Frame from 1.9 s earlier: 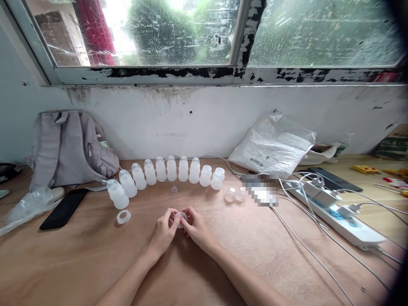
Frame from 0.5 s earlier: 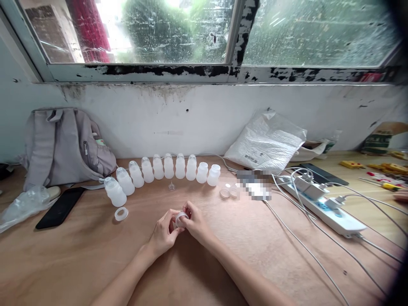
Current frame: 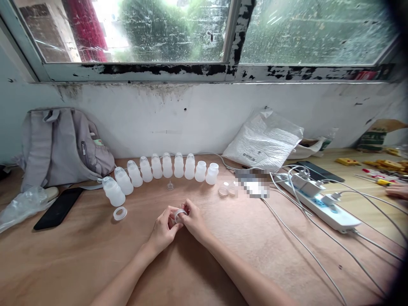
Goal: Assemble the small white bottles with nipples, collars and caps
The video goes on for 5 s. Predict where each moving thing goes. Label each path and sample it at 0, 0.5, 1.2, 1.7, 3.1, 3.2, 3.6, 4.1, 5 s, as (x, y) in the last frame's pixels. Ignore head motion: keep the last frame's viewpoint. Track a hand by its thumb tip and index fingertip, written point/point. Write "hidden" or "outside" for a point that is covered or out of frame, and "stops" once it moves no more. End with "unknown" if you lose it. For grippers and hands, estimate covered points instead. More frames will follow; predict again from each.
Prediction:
white plastic bottle: (200, 172) (200, 172) (200, 172) (200, 172) (190, 205) (187, 207) (188, 208) (192, 207) (191, 210)
white screw collar: (180, 216) (173, 216) (184, 206) (179, 212) (169, 207) (171, 207) (172, 208) (178, 207) (175, 214)
clear silicone nipple: (178, 218) (173, 213) (181, 200) hidden hidden hidden hidden hidden hidden
left hand: (180, 224)/(180, 214) (172, 215)/(173, 213) (173, 212)/(171, 203) (176, 212)/(178, 208) (165, 203)/(168, 210) (165, 203)/(169, 208) (167, 204)/(168, 210) (174, 213)/(173, 213) (173, 210)/(176, 206)
right hand: (183, 215)/(183, 212) (178, 213)/(178, 214) (183, 206)/(181, 203) (188, 204)/(187, 193) (188, 214)/(189, 198) (187, 217)/(187, 198) (192, 215)/(191, 200) (198, 200)/(198, 206) (195, 207)/(196, 205)

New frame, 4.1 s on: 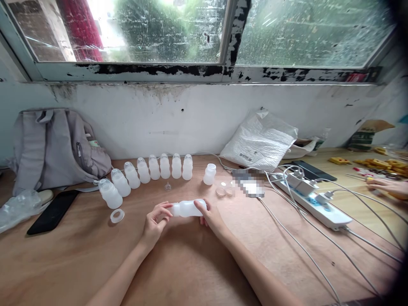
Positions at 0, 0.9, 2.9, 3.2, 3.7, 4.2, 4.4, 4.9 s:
white plastic bottle: (191, 208) (189, 212) (166, 216) (166, 216) (174, 220) (173, 220) (174, 221) (174, 231)
white screw collar: (176, 209) (173, 216) (167, 198) (168, 198) (187, 214) (186, 213) (187, 215) (189, 229)
clear silicone nipple: hidden hidden (168, 189) (169, 189) (193, 211) (192, 210) (193, 212) hidden
clear dome cap: (221, 190) (221, 190) (205, 195) (201, 196) (199, 209) (193, 210) (194, 212) (196, 229)
left hand: (172, 215)/(171, 215) (171, 212)/(174, 207) (171, 211)/(170, 202) (169, 210)/(166, 201) (178, 219)/(177, 213) (175, 215)/(175, 211) (177, 216)/(177, 213) (168, 214)/(172, 224)
right hand: (196, 202)/(196, 207) (193, 208)/(194, 206) (218, 190)/(217, 186) (201, 198)/(204, 191) (204, 196)/(204, 206) (197, 201)/(194, 206) (196, 203)/(194, 211) (194, 219)/(198, 230)

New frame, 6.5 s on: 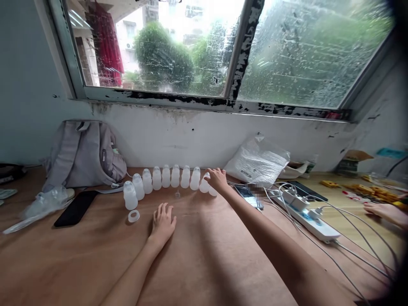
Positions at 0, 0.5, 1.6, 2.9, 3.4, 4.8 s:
white screw collar: (134, 216) (134, 216) (169, 212) (182, 211) (182, 216) (184, 215)
clear silicone nipple: (178, 195) (178, 195) (181, 194) (182, 210) (182, 215) (184, 214)
left hand: (173, 216)/(173, 208) (169, 212)/(164, 204) (171, 213)/(168, 203) (184, 216)/(181, 208) (184, 220)/(184, 210) (183, 219)/(184, 213)
right hand: (206, 177)/(206, 172) (206, 176)/(206, 168) (183, 194)/(183, 193) (191, 213)/(187, 209) (185, 211)/(183, 213) (186, 217)/(185, 214)

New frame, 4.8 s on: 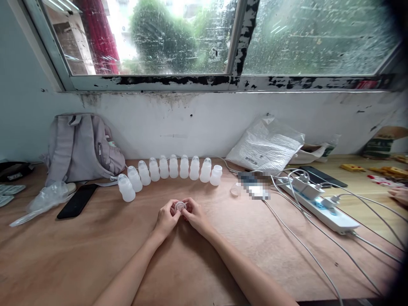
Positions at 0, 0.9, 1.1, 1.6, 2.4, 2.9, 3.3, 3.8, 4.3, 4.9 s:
white plastic bottle: (215, 176) (215, 176) (215, 176) (215, 176) (215, 175) (189, 203) stops
white screw collar: (180, 207) (186, 207) (185, 207) (186, 209) (174, 200) stops
left hand: (179, 211)/(181, 205) (184, 210)/(185, 208) (184, 210)/(185, 208) (183, 207)/(184, 205) (170, 197)/(174, 201) (169, 197)/(169, 197) (172, 197)/(173, 199) (173, 198)/(174, 201) (172, 200)/(170, 195) (173, 199)/(171, 195)
right hand: (182, 209)/(181, 205) (186, 209)/(188, 207) (187, 208)/(187, 206) (183, 207)/(184, 203) (211, 179)/(219, 174) (193, 208)/(193, 197) (195, 205)/(198, 194) stops

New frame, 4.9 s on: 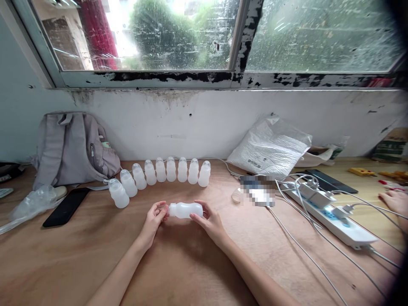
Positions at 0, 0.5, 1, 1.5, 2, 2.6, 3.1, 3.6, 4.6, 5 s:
white plastic bottle: (189, 211) (189, 213) (177, 234) (177, 236) (172, 220) (168, 218) (171, 220) (174, 225) (176, 228) (182, 223)
white screw collar: (173, 210) (173, 209) (164, 216) (163, 214) (168, 199) (180, 208) (186, 216) (187, 223) (188, 224) (194, 215)
clear silicone nipple: hidden (166, 206) (161, 211) (161, 209) (170, 192) (189, 203) (195, 213) hidden hidden hidden
clear dome cap: (237, 196) (237, 196) (237, 196) (237, 196) (237, 196) (204, 198) (196, 213) (195, 223) (196, 226) (200, 213)
left hand: (168, 208)/(167, 202) (169, 207)/(168, 202) (171, 212)/(176, 216) (171, 211)/(174, 214) (176, 213)/(179, 209) (174, 214)/(171, 206) (178, 218)/(175, 213) (170, 211)/(169, 221) (168, 217)/(170, 229) (179, 221)/(180, 219)
right hand: (193, 214)/(195, 203) (193, 213)/(194, 210) (173, 250)/(175, 231) (175, 238)/(174, 233) (201, 205)/(199, 202) (211, 196)/(212, 194) (200, 205)/(200, 208) (198, 213)/(194, 223) (202, 220)/(196, 224) (204, 205)/(198, 210)

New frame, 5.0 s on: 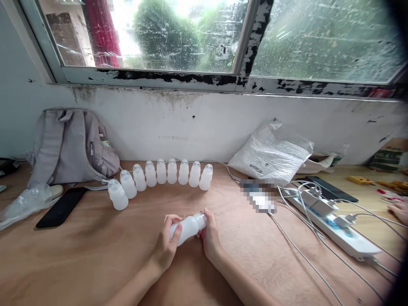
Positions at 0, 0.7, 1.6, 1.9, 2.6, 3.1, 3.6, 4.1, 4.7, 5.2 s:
white plastic bottle: (186, 229) (205, 202) (218, 181) stops
capped white bottle: (118, 195) (118, 195) (118, 195) (118, 195) (118, 195) (118, 195) (117, 194) (115, 193) (188, 228) (194, 227)
white screw collar: (200, 222) (211, 192) (220, 174) stops
clear dome cap: (204, 219) (213, 187) (222, 170) stops
left hand: (181, 226)/(182, 224) (180, 225)/(176, 208) (177, 223)/(180, 214) (175, 223)/(178, 212) (179, 225)/(182, 215) (171, 219)/(174, 212) (128, 199)/(106, 192) (129, 197)/(114, 197) (184, 239)/(186, 223) (191, 236)/(190, 220)
right hand: (207, 210)/(200, 214) (201, 207)/(205, 201) (213, 188)/(220, 184) (217, 193)/(221, 184) (240, 197)/(242, 191) (204, 215)/(200, 213) (201, 217)/(198, 216) (204, 215)/(200, 213) (202, 220)/(203, 227) (207, 209)/(216, 223)

